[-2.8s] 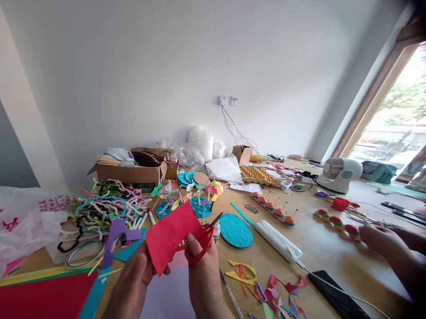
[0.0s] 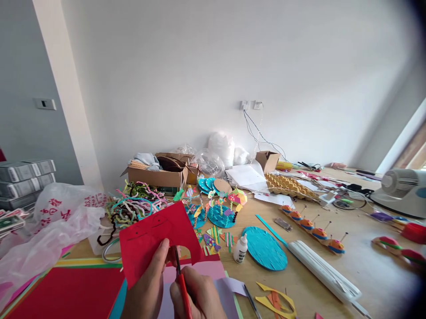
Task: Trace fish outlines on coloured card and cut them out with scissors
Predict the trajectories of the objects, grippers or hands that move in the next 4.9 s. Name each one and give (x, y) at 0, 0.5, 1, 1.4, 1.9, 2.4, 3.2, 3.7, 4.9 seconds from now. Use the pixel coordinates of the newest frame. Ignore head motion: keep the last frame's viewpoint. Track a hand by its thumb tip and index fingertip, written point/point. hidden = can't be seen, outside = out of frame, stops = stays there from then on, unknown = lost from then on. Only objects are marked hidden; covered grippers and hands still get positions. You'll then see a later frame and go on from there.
red card with traced outlines: (158, 239) (162, 239) (163, 237) (164, 237) (166, 239) (166, 239) (167, 245) (164, 261) (177, 264)
red-handled scissors: (180, 281) (183, 281) (185, 280) (186, 279) (187, 280) (187, 280) (191, 282) (197, 291) (203, 293)
left hand: (161, 250)/(163, 248) (165, 267)/(161, 250) (165, 253)/(164, 245) (167, 246)/(168, 243) (171, 245)/(175, 249) (168, 247)/(175, 253) (135, 221)/(146, 213) (161, 253)/(163, 252) (179, 247)/(180, 234)
right hand: (168, 282)/(184, 301) (173, 281)/(188, 299) (176, 281)/(191, 298) (178, 281)/(194, 296) (182, 284)/(193, 293) (183, 284)/(193, 291) (185, 286)/(197, 293) (189, 295)/(200, 301) (183, 281)/(192, 306)

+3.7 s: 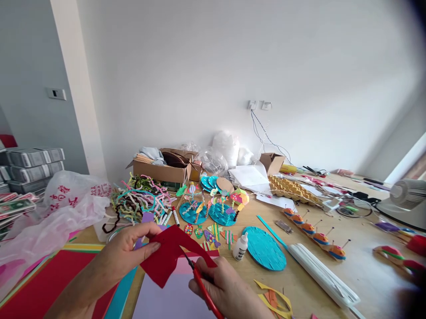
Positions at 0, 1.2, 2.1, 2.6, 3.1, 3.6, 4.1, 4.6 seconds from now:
red card with traced outlines: (169, 251) (181, 255) (179, 250) (180, 252) (177, 251) (177, 254) (179, 254) (181, 253)
red-handled scissors: (199, 282) (205, 283) (203, 279) (204, 281) (202, 283) (201, 281) (202, 287) (204, 297)
left hand: (167, 243)/(168, 243) (184, 238)/(185, 227) (183, 236)/(183, 225) (183, 237)/(185, 228) (180, 233)/(182, 226) (183, 236)/(185, 231) (185, 236)/(187, 231) (186, 236)/(188, 228)
right hand: (191, 284)/(201, 291) (187, 271)/(194, 295) (189, 275)/(194, 294) (187, 272)/(188, 294) (186, 275)/(183, 295) (187, 274)/(192, 291) (183, 270)/(179, 293) (183, 270)/(180, 293)

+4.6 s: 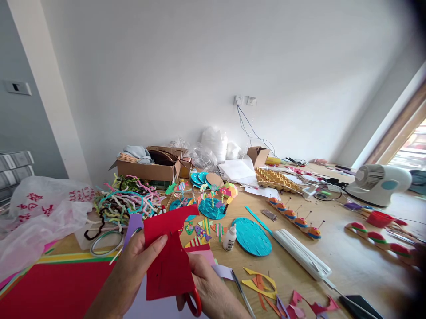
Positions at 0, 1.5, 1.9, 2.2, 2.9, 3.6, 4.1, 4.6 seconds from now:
red card with traced outlines: (168, 252) (166, 259) (164, 262) (159, 267) (154, 278) (158, 288) (183, 235) (161, 234)
red-handled scissors: (192, 292) (191, 276) (192, 276) (192, 277) (190, 277) (196, 261) (221, 237) (215, 249)
left hand: (172, 234)/(175, 226) (174, 239)/(178, 232) (176, 242)/(178, 237) (174, 244)/(174, 249) (172, 251)/(179, 248) (181, 272)/(187, 265) (183, 258)/(184, 244) (169, 231)/(164, 250)
right hand: (170, 268)/(168, 292) (179, 272)/(183, 287) (179, 270)/(189, 286) (182, 278)/(192, 289) (180, 283)/(195, 290) (188, 267)/(193, 262) (205, 232)/(210, 233) (198, 240)/(204, 254)

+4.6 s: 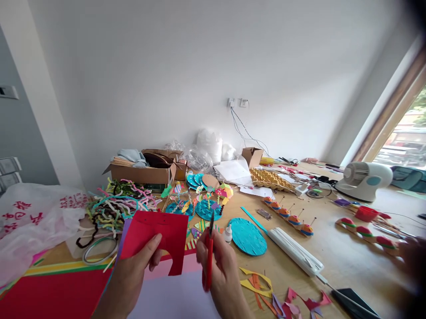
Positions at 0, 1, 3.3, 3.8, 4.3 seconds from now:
red card with traced outlines: (156, 237) (152, 236) (154, 239) (148, 240) (108, 233)
red-handled scissors: (209, 250) (183, 271) (185, 265) (185, 267) (217, 241)
left hand: (164, 234)/(159, 253) (158, 240)/(157, 238) (161, 250)/(155, 263) (140, 265)/(135, 250) (126, 244)/(127, 249)
right hand: (192, 242)/(198, 255) (174, 266)/(179, 284) (169, 253)/(173, 278) (170, 255)/(175, 282) (198, 242)/(203, 240)

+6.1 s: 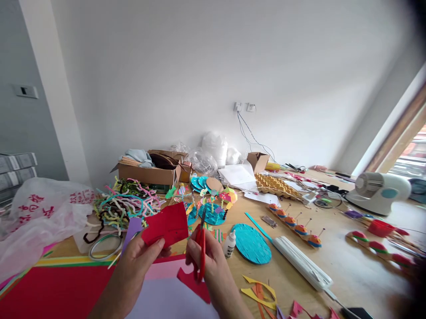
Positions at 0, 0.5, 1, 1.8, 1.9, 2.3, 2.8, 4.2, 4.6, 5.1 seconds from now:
red card with traced outlines: (166, 225) (161, 224) (165, 227) (165, 227) (165, 227) (166, 230) (167, 230) (169, 234) stops
red-handled scissors: (202, 243) (179, 280) (180, 279) (179, 276) stops
right hand: (186, 239)/(191, 248) (171, 282)/(179, 302) (169, 279)/(177, 298) (170, 279)/(181, 294) (169, 278)/(180, 293) (169, 277)/(177, 292) (166, 274)/(172, 290) (166, 270)/(174, 289) stops

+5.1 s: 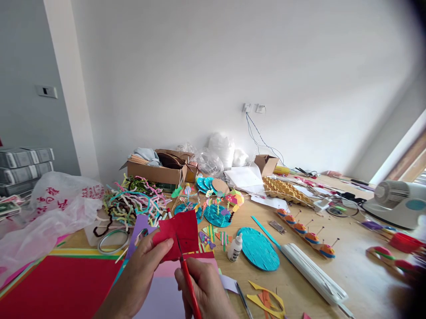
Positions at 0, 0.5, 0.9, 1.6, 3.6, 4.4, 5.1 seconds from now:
red card with traced outlines: (177, 235) (177, 236) (177, 237) (180, 241) (180, 241) (184, 243) (184, 245)
left hand: (174, 239)/(176, 235) (167, 240)/(166, 234) (166, 242)/(168, 235) (171, 242)/(174, 234) (176, 240)/(176, 237) (178, 244)/(177, 248) (176, 246)/(175, 245)
right hand: (172, 270)/(181, 288) (173, 271)/(181, 289) (173, 270)/(181, 289) (172, 268)/(181, 289) (180, 267)/(181, 292) (178, 263)/(180, 291) (175, 270)/(178, 294)

